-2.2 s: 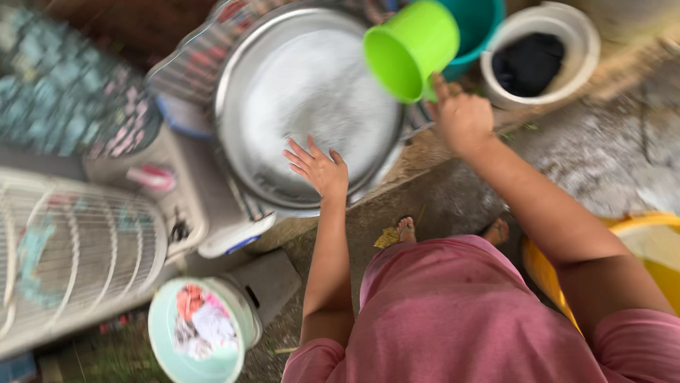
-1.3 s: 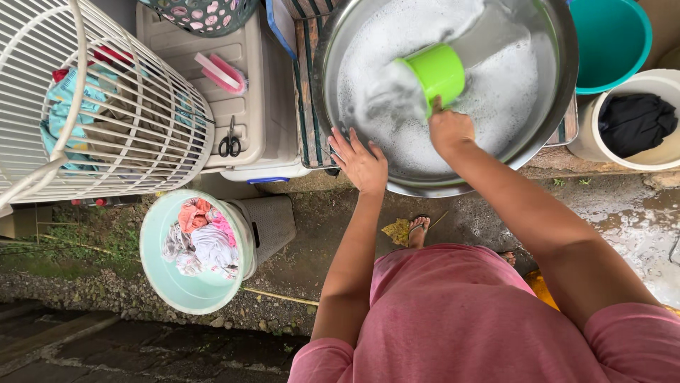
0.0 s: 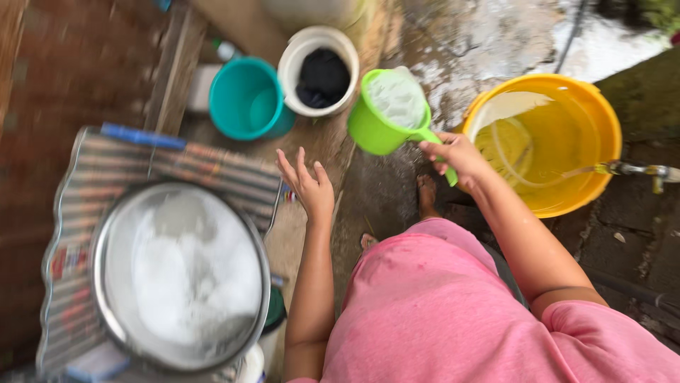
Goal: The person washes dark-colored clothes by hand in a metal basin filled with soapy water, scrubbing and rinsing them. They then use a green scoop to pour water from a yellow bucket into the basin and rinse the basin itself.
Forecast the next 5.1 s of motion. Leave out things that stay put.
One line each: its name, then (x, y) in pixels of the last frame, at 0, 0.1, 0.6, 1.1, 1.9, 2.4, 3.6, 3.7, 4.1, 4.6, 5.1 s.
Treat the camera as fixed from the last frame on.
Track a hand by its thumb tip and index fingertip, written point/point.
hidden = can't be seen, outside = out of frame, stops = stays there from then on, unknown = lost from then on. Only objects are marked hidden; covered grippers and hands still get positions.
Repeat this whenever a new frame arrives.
green plastic scoop: (389, 112) (434, 79) outside (272, 118) (179, 207) (200, 294) (427, 66) (474, 29) outside (306, 89) (189, 227)
left hand: (318, 165)/(301, 149) (342, 143)/(328, 124) (352, 110)/(340, 91) (255, 208)/(228, 204) (229, 333)/(206, 348) (223, 335)/(207, 346) (358, 126)/(341, 104) (376, 111)/(362, 88) (366, 99)/(352, 79) (265, 185)/(236, 176) (238, 337)/(213, 353)
right hand: (424, 147)/(420, 142) (469, 112)/(460, 112) outside (321, 141)/(317, 118) (218, 217)/(198, 205) (229, 293)/(223, 277) (461, 101)/(455, 103) (507, 68)/(494, 69) outside (351, 111)/(344, 97) (228, 234)/(210, 217)

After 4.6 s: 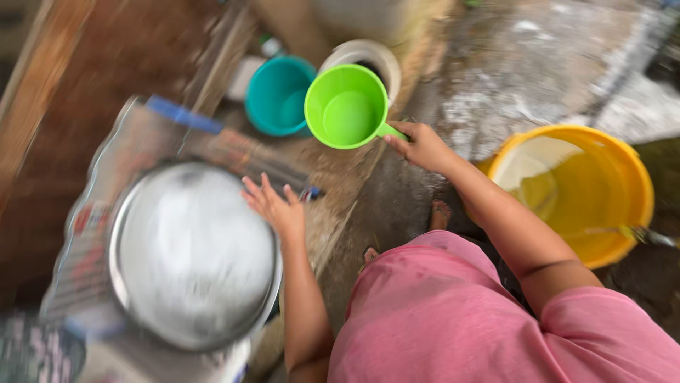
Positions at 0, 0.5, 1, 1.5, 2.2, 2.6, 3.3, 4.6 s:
green plastic scoop: (347, 106) (209, 213) (201, 213) (211, 285) (267, 220) (506, 88) (476, 40) (199, 251)
left hand: (288, 187)/(263, 173) (232, 327)/(206, 338) (229, 326)/(204, 337) (224, 323)/(205, 332) (240, 255)/(219, 249) (374, 140)/(359, 120) (353, 135)/(334, 115) (232, 323)/(208, 333)
right hand: (387, 135)/(382, 119) (244, 227)/(230, 207) (237, 229)/(221, 216) (246, 281)/(237, 267) (318, 248)/(311, 229) (543, 128)/(527, 127) (508, 84)/(498, 87) (240, 263)/(224, 249)

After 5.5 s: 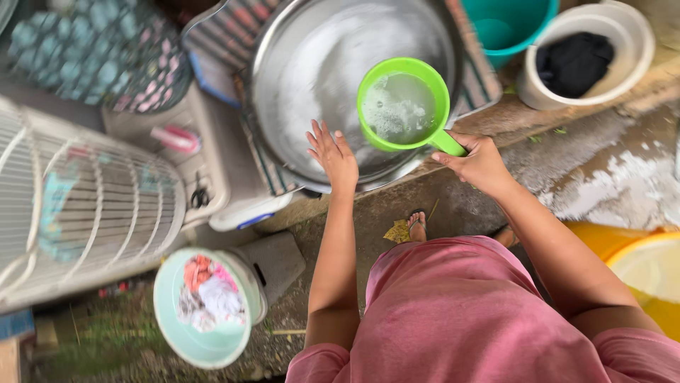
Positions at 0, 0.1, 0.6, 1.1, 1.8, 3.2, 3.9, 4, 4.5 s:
green plastic scoop: (404, 104) (443, 97) outside outside (499, 50) (355, 147) (515, 96) (599, 109) outside
left hand: (338, 134)/(323, 122) (367, 117)/(351, 103) (622, 110)/(633, 78) (656, 110)/(668, 79) (381, 122)/(361, 102) (310, 156)/(297, 150) (418, 116)/(408, 94) (496, 105)/(494, 78) (676, 101)/outside
right hand: (434, 155)/(435, 134) (473, 155)/(473, 131) outside outside (528, 109)/(542, 80) (385, 163)/(385, 150) (541, 162)/(540, 140) (614, 177)/(611, 159) outside

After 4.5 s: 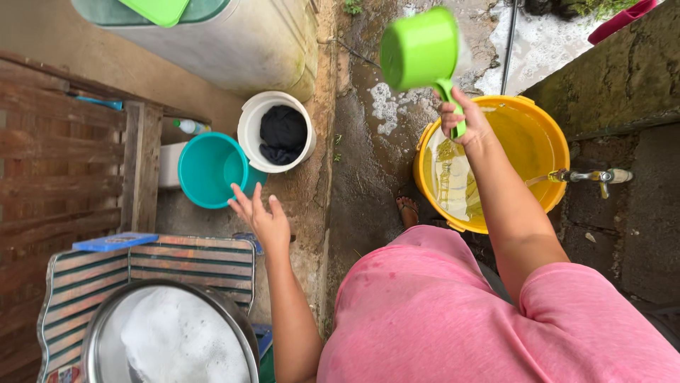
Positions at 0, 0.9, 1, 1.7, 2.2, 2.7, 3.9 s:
green plastic scoop: (422, 50) (185, 296) (174, 326) (173, 328) outside (252, 251) (512, 159)
left hand: (274, 199)/(260, 184) (210, 365)/(185, 372) outside outside outside (228, 324)/(203, 324) (355, 155)/(347, 137)
right hand: (456, 86)/(436, 92) (241, 295)/(226, 272) (227, 321)/(206, 303) (218, 323)/(195, 323) (216, 382)/(207, 357) (297, 255)/(291, 242) (497, 177)/(511, 164)

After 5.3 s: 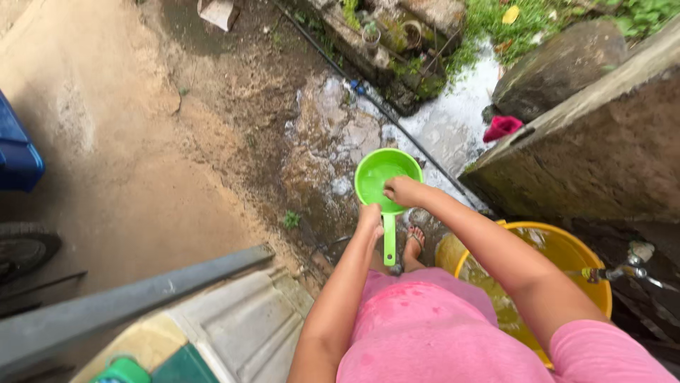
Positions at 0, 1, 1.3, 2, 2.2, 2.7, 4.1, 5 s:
green plastic scoop: (388, 182) (404, 58) (396, 91) (446, 178) (460, 240) (518, 291) stops
left hand: (382, 198)/(371, 182) (368, 74)/(375, 71) (386, 63)/(398, 68) (373, 95)/(379, 100) (382, 112)/(387, 120) (447, 198)/(450, 202) outside outside
right hand: (396, 188)/(400, 185) (392, 68)/(396, 64) (392, 57)/(388, 50) (435, 166)/(433, 161) (454, 224)/(455, 221) (463, 287)/(468, 292) outside outside

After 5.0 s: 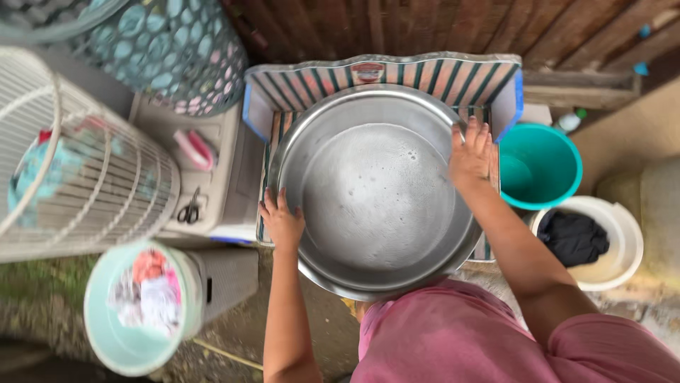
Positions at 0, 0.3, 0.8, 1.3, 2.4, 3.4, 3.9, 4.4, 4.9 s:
large metal basin: (376, 193) (382, 188) (391, 195) (471, 238) outside outside outside outside outside
left hand: (296, 208)/(280, 186) (289, 194)/(275, 174) (293, 192)/(289, 175) (367, 186)/(375, 165) outside outside outside outside outside
right hand: (454, 156)/(459, 121) (474, 173)/(495, 166) (487, 198)/(508, 202) (587, 298)/(601, 319) outside outside outside outside outside

